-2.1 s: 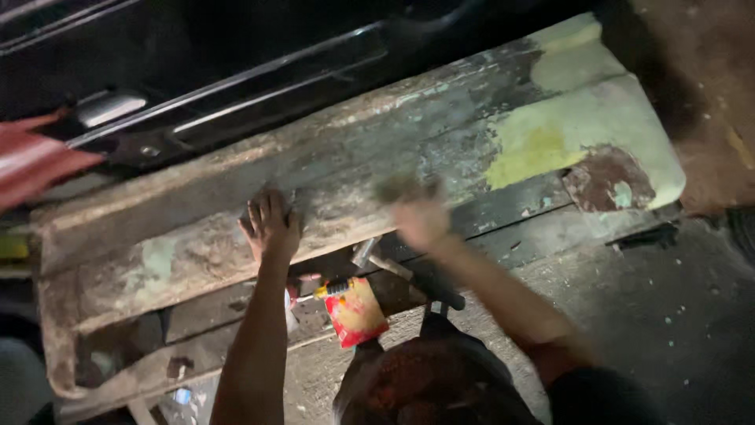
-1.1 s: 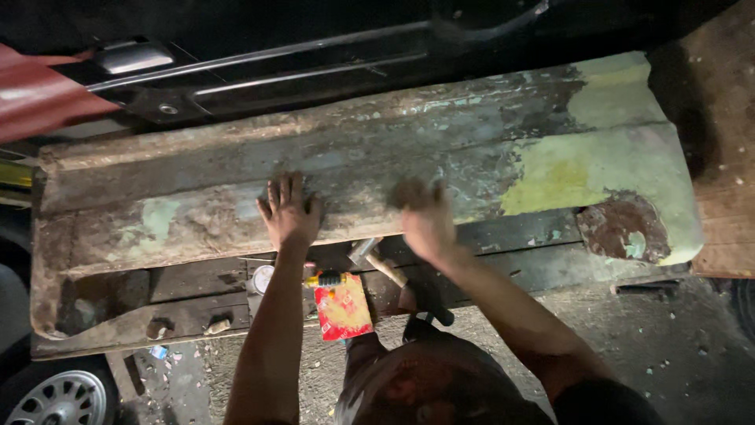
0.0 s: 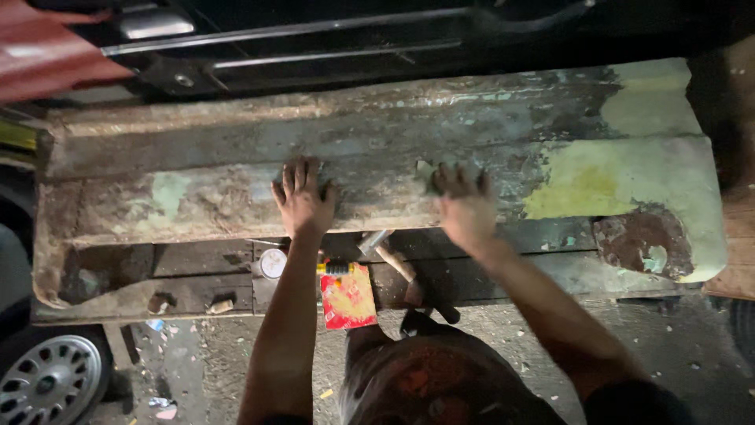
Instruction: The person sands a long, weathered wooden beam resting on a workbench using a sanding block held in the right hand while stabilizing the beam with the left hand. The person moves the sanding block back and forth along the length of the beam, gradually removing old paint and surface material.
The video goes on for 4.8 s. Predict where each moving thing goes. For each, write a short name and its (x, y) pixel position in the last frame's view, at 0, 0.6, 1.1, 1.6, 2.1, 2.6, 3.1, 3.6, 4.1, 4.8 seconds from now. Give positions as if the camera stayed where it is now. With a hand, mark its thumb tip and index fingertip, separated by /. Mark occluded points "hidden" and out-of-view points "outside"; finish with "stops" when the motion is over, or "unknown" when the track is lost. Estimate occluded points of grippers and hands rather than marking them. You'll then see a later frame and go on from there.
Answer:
grey-green sandpaper piece: (436, 177) (468, 172) (448, 193) (413, 206) (426, 199) (390, 175) (351, 182) (328, 192) (277, 185) (278, 193)
left hand: (332, 183)/(310, 154) (335, 188)/(315, 160) (334, 189)/(314, 160) (345, 187)/(326, 160) (285, 203)/(268, 172) (212, 197)/(188, 171) stops
right hand: (438, 199)/(442, 167) (465, 188)/(468, 164) (454, 218)/(449, 187) (415, 221)/(417, 187) (416, 208)/(423, 180) (385, 198)/(388, 171) (333, 201)/(335, 173) (317, 211)/(312, 183) (278, 212)/(277, 181) (276, 219)/(272, 186)

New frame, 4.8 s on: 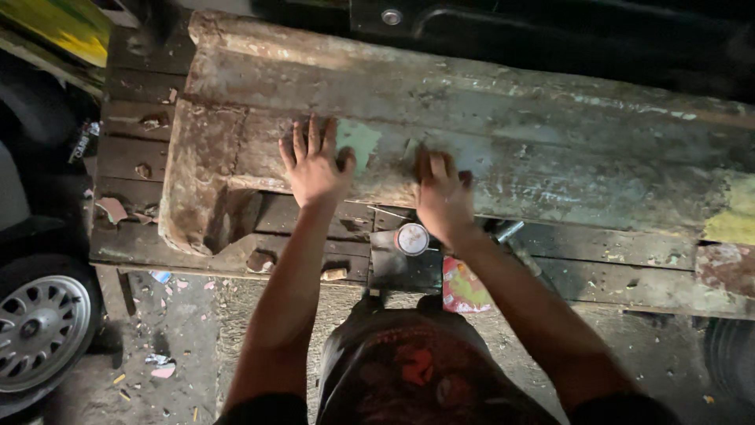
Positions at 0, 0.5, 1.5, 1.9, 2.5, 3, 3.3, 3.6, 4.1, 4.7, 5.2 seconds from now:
grey-green sandpaper piece: (427, 159) (431, 160) (426, 164) (435, 185) (425, 188) (416, 188) (404, 177) (411, 192) (403, 151) (457, 163) (497, 154)
right hand: (416, 186)/(423, 151) (423, 186)/(430, 160) (416, 187)/(423, 154) (435, 211)/(436, 180) (424, 215)/(422, 180) (419, 214)/(415, 180) (404, 202)/(401, 172) (418, 218)/(414, 186) (410, 169)/(414, 151) (468, 167)/(485, 147) (513, 154)/(525, 140)

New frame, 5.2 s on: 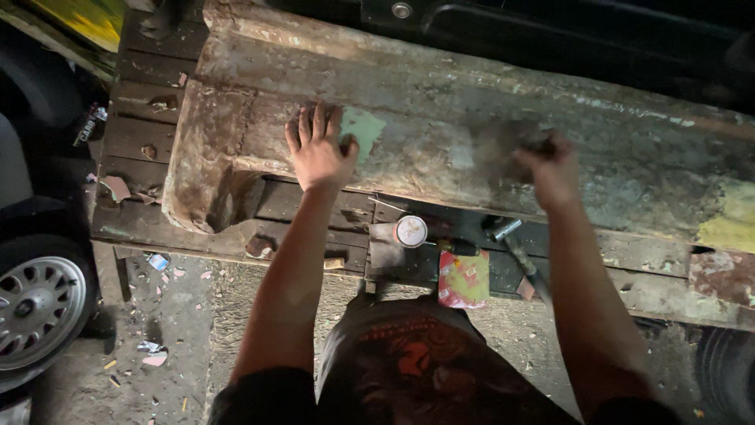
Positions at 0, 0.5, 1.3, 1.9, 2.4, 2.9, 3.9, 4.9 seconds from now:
grey-green sandpaper piece: (501, 150) (502, 159) (420, 172) (432, 189) (443, 184) (460, 185) (397, 172) (363, 169)
left hand: (351, 141)/(335, 106) (351, 142)/(333, 108) (349, 144)/(332, 110) (351, 144)/(333, 109) (347, 140)/(333, 109) (315, 155)/(307, 119) (276, 159)/(259, 115) (247, 156)/(227, 120)
right hand: (518, 150)/(530, 137) (492, 172)/(491, 167) (404, 193)/(406, 163) (408, 215)/(406, 186) (422, 210)/(423, 186) (439, 206)/(443, 183) (377, 199)/(374, 176) (327, 183)/(330, 158)

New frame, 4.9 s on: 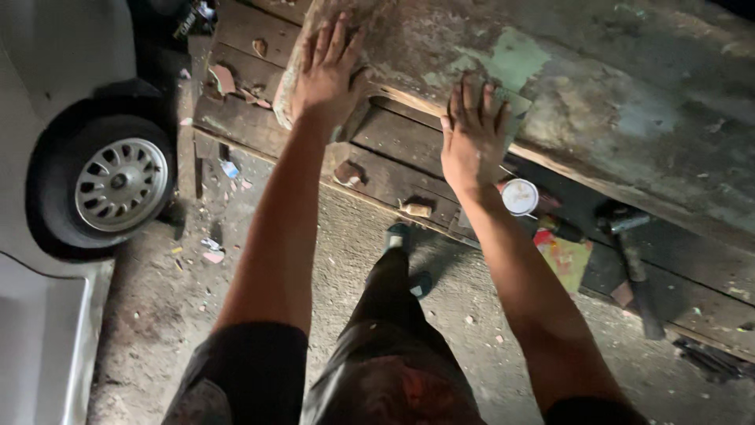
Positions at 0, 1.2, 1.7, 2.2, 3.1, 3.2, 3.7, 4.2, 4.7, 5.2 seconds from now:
grey-green sandpaper piece: (495, 112) (479, 104) (479, 94) (499, 103) (465, 113) (448, 89) (443, 77) (440, 58) (427, 32) (418, 33)
left hand: (369, 71)/(359, 24) (392, 92)/(399, 54) (375, 91)/(382, 50) (363, 86)/(369, 49) (366, 96)/(370, 54) (371, 95)/(368, 54) (367, 98)/(368, 54) (371, 98)/(369, 58) (367, 95)/(364, 55) (366, 94)/(358, 51)
right hand: (448, 120)/(460, 91) (439, 116)/(450, 87) (445, 105)/(455, 80) (475, 111)/(484, 79) (422, 129)/(427, 99) (408, 98)/(415, 69) (406, 97)/(414, 61) (412, 53)/(420, 37) (399, 44)/(412, 10) (394, 49)/(408, 15)

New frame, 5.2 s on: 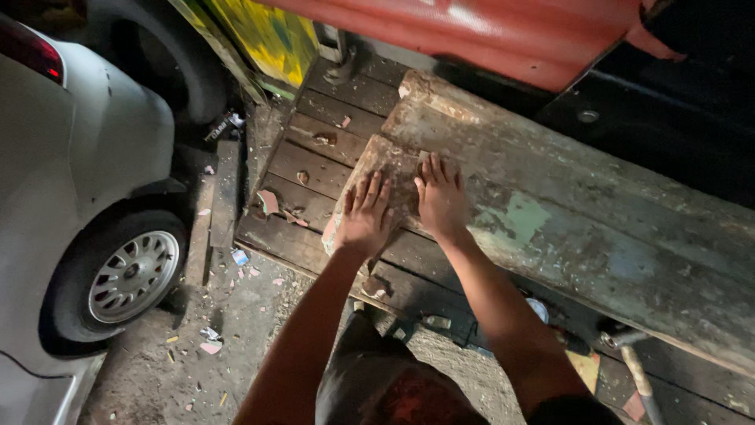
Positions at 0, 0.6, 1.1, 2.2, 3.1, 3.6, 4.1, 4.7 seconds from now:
grey-green sandpaper piece: (434, 168) (435, 184) (430, 193) (446, 215) (454, 227) (477, 238) (490, 223) (563, 261)
left hand: (390, 211)/(385, 178) (382, 207)/(370, 176) (383, 202)/(368, 175) (383, 203)/(369, 175) (380, 201)/(367, 173) (380, 201)/(367, 173) (404, 224)/(401, 188) (406, 240)/(409, 204)
right hand: (415, 179)/(426, 154) (411, 199)/(421, 172) (403, 204)/(410, 184) (424, 230)/(427, 208) (429, 241)/(431, 213) (445, 253)/(447, 226) (464, 235)/(466, 209) (542, 266)/(551, 255)

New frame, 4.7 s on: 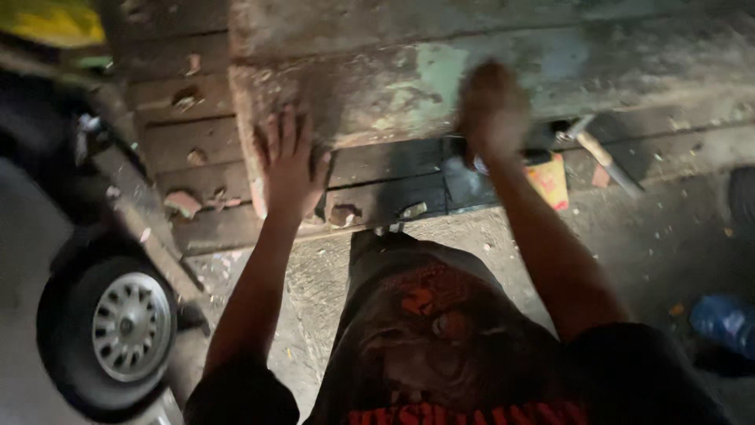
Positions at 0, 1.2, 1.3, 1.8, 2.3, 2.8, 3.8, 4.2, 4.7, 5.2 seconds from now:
grey-green sandpaper piece: (488, 85) (603, 67) (575, 75) (558, 44) (550, 37) (552, 43) (567, 49) (570, 82) (568, 76) (564, 79)
left hand: (329, 156)/(308, 116) (435, 92)/(417, 46) (462, 89)/(451, 42) (461, 87)/(455, 43) (459, 91)/(453, 46) (459, 89)/(456, 46) (482, 86)/(473, 44) (493, 86)/(485, 45) stops
right hand: (471, 102)/(475, 85) (563, 80)/(565, 62) (550, 85)/(557, 51) (528, 65)/(543, 33) (530, 64)/(540, 36) (532, 64)/(539, 37) (553, 68)/(561, 38) (552, 106)/(565, 75) (548, 97)/(558, 75) (547, 95)/(558, 70)

